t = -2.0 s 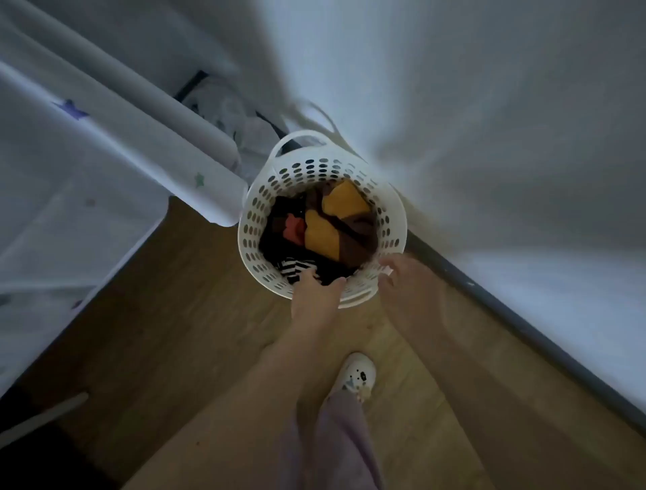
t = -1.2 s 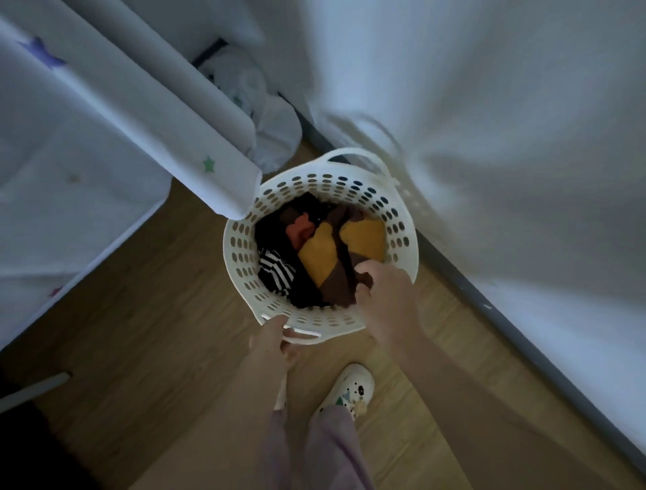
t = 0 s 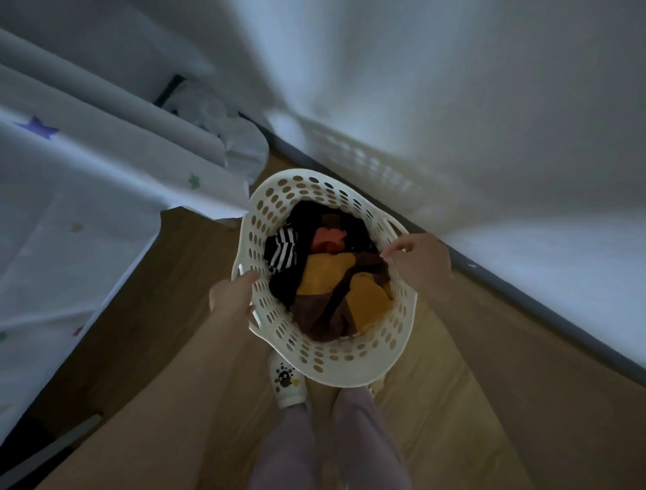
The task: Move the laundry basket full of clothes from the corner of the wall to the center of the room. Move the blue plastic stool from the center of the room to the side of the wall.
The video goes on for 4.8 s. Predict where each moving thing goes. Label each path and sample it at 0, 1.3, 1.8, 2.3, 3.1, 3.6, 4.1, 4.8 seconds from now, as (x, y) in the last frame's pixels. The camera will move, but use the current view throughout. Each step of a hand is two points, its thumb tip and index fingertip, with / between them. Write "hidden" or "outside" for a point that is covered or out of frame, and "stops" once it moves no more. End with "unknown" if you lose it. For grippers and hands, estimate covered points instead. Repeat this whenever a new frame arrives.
white laundry basket with clothes: (327, 276) outside outside outside (544, 461) stops
left hand: (260, 271)/(251, 283) outside outside unknown
right hand: (392, 246)/(379, 255) outside outside outside outside outside outside outside

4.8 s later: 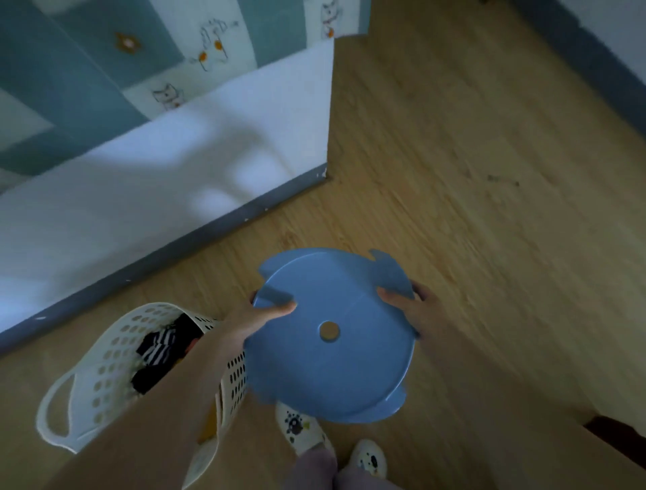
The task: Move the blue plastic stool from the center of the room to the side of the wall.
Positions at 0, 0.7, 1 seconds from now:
blue plastic stool: (329, 332) (297, 206) (297, 192)
left hand: (301, 303)/(286, 295) (255, 169)/(252, 195) (261, 176)/(260, 186)
right hand: (374, 288)/(397, 278) (313, 139)/(325, 142) (311, 131)/(319, 132)

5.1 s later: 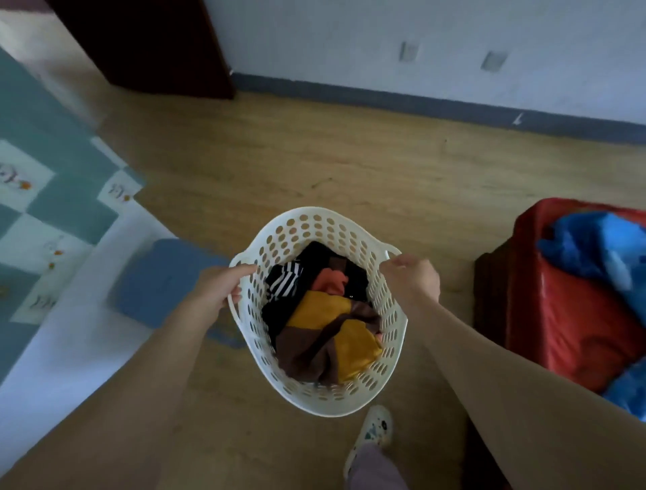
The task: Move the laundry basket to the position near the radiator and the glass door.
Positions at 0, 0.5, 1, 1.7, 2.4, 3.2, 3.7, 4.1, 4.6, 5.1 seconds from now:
white laundry basket with clothes: (322, 311) (418, 186) (492, 92) (628, 63) outside outside outside outside stops
left hand: (257, 267)/(245, 277) (397, 101)/(380, 113) outside outside outside outside outside outside outside outside
right hand: (386, 266)/(379, 264) (518, 115)/(511, 115) (609, 20)/(603, 23) outside outside outside outside outside outside outside

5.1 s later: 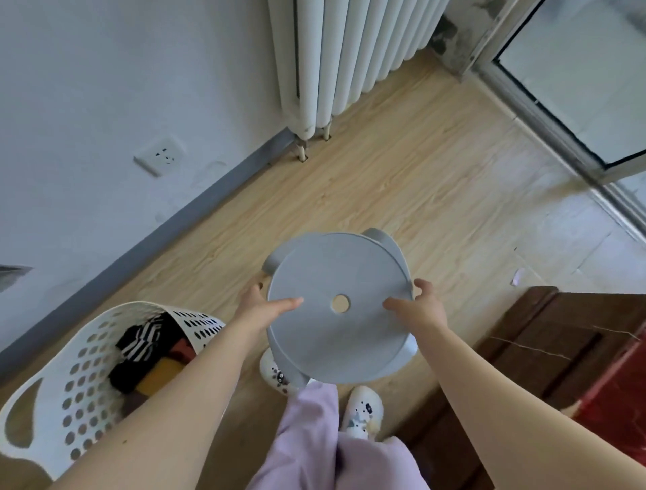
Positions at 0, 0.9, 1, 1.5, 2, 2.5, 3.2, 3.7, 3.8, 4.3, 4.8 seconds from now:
white laundry basket with clothes: (116, 379) (116, 379) (116, 379) (116, 379) (116, 379) (116, 379) (116, 379) (116, 379) (116, 379) (116, 379) (138, 408)
gray plastic stool: (340, 305) (297, 254) (282, 238) (258, 176) (264, 165) (271, 157) stops
left hand: (302, 298)/(265, 286) (257, 246)/(250, 246) (238, 230)/(231, 230) (219, 165)/(212, 172) (226, 163)/(211, 166) (178, 194)/(152, 182) (99, 418)/(87, 361) (3, 488)/(9, 428) outside (11, 445)/(1, 407) (40, 418)/(40, 413)
right hand: (386, 301)/(415, 281) (330, 223)/(345, 204) (311, 199)/(328, 181) (282, 133)/(289, 116) (285, 120)/(295, 103) (248, 162)/(265, 137) (182, 415)/(196, 378) outside/(121, 463) outside/(112, 464) (142, 472)/(181, 440) (168, 455)/(166, 439)

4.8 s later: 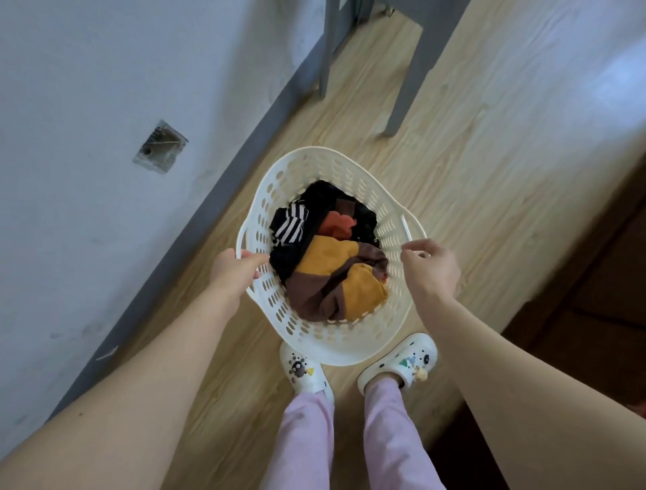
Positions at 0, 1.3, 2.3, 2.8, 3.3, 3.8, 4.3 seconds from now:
white laundry basket with clothes: (331, 257) outside outside outside outside outside outside
left hand: (265, 256)/(256, 260) outside outside outside outside outside outside
right hand: (413, 255)/(402, 245) outside outside outside outside outside outside

